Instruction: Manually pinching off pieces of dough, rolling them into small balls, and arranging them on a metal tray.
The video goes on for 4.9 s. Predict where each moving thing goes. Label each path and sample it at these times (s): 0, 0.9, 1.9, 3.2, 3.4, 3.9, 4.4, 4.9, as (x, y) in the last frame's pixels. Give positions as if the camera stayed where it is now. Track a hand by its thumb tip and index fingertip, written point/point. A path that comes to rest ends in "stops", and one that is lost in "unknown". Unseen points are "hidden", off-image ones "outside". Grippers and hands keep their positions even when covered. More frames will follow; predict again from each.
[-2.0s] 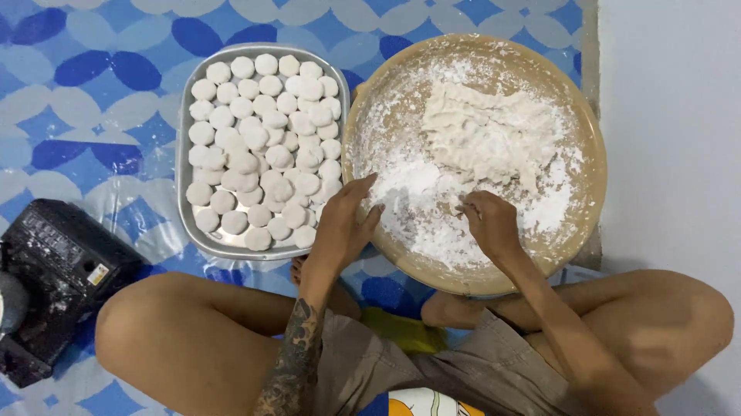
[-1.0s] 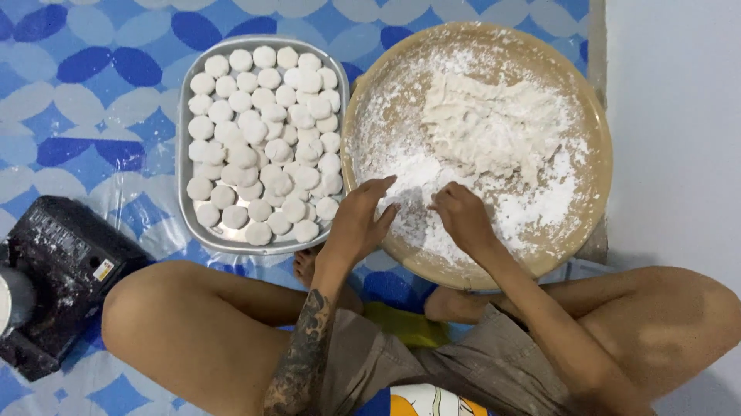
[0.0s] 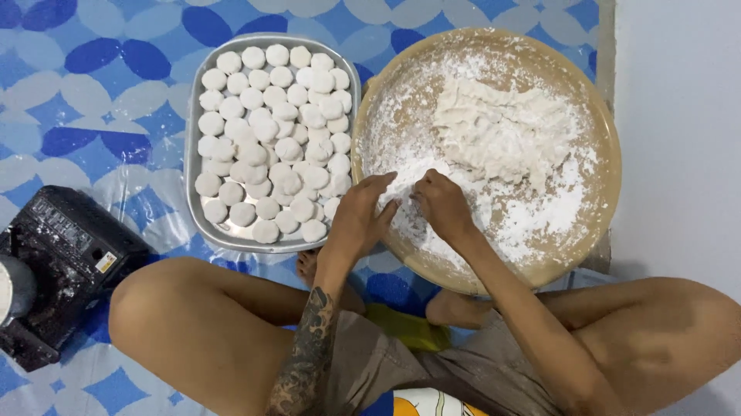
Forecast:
small white dough ball: hidden hidden hidden (444, 170) (441, 168) (432, 168) (429, 155) (436, 162)
left hand: (395, 199)/(396, 174) (392, 200)/(393, 175) (394, 201)/(399, 175) (435, 177)/(434, 170) (434, 172)/(433, 157) (426, 174)/(423, 159) (417, 158)/(419, 146) (426, 167)/(423, 157)
right hand: (420, 193)/(417, 193) (422, 214)/(419, 210) (427, 205)/(423, 200) (447, 178)/(459, 168) (434, 183)/(447, 167) (432, 181)/(441, 167) (425, 167)/(436, 153) (434, 174)/(442, 161)

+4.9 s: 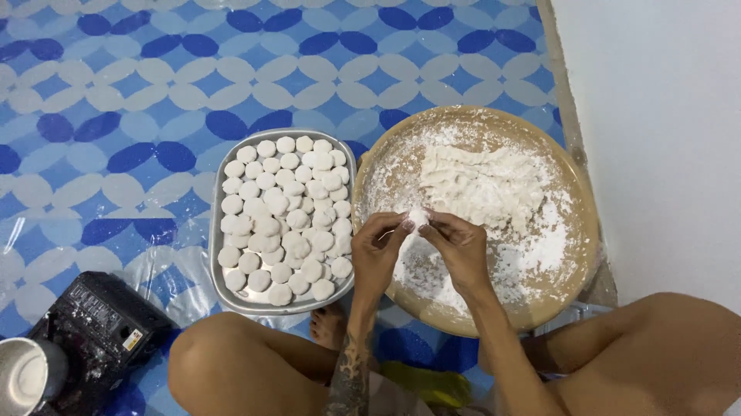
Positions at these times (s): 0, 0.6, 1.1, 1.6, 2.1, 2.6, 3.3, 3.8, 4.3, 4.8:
small white dough ball: (418, 218) (416, 224) (421, 223) (425, 218) (422, 216) (423, 217) (430, 218) (435, 217) (429, 223) (425, 223)
left hand: (409, 224)/(406, 216) (404, 225)/(408, 222) (414, 225)/(416, 216) (420, 231)/(417, 215) (417, 229)/(410, 209) (416, 226)/(415, 207) (427, 227)/(423, 216) (427, 228)/(423, 206) (426, 232)/(423, 214) (417, 227)/(419, 215)
right hand: (418, 228)/(424, 217) (420, 234)/(420, 216) (416, 230)/(409, 218) (429, 227)/(428, 219) (429, 228)/(434, 223) (427, 226)/(431, 216) (433, 224)/(440, 216) (439, 225)/(445, 213) (430, 227)/(433, 218) (425, 234)/(430, 221)

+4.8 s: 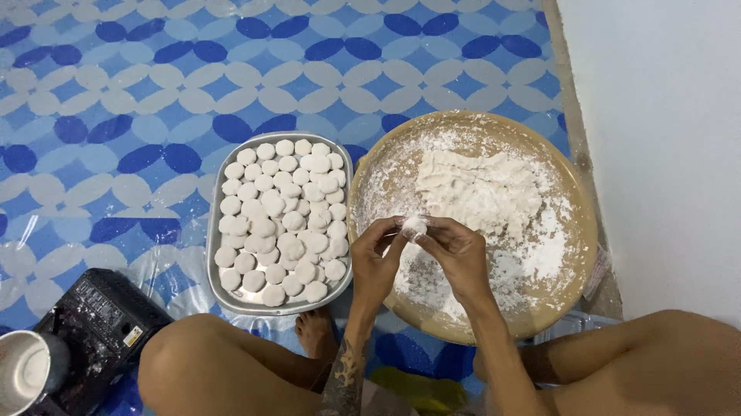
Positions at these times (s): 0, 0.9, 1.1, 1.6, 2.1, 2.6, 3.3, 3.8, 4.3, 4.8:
right hand: (415, 238)/(420, 225) (424, 232)/(431, 221) (425, 232)/(433, 225) (417, 233)/(424, 218) (428, 229)/(432, 223) (424, 232)/(436, 213) (421, 233)/(427, 222) (416, 236)/(423, 221) (421, 234)/(428, 221) (427, 228)/(435, 218)

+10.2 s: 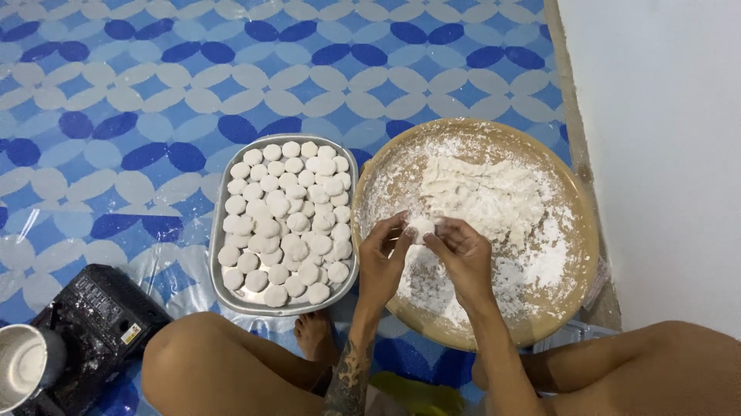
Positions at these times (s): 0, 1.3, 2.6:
small white dough ball: (421, 226) (330, 194) hidden
left hand: (410, 230)/(408, 215) (328, 204)/(319, 198) (477, 224)/(477, 176)
right hand: (425, 237)/(433, 223) (334, 196)/(341, 193) (531, 186)/(534, 165)

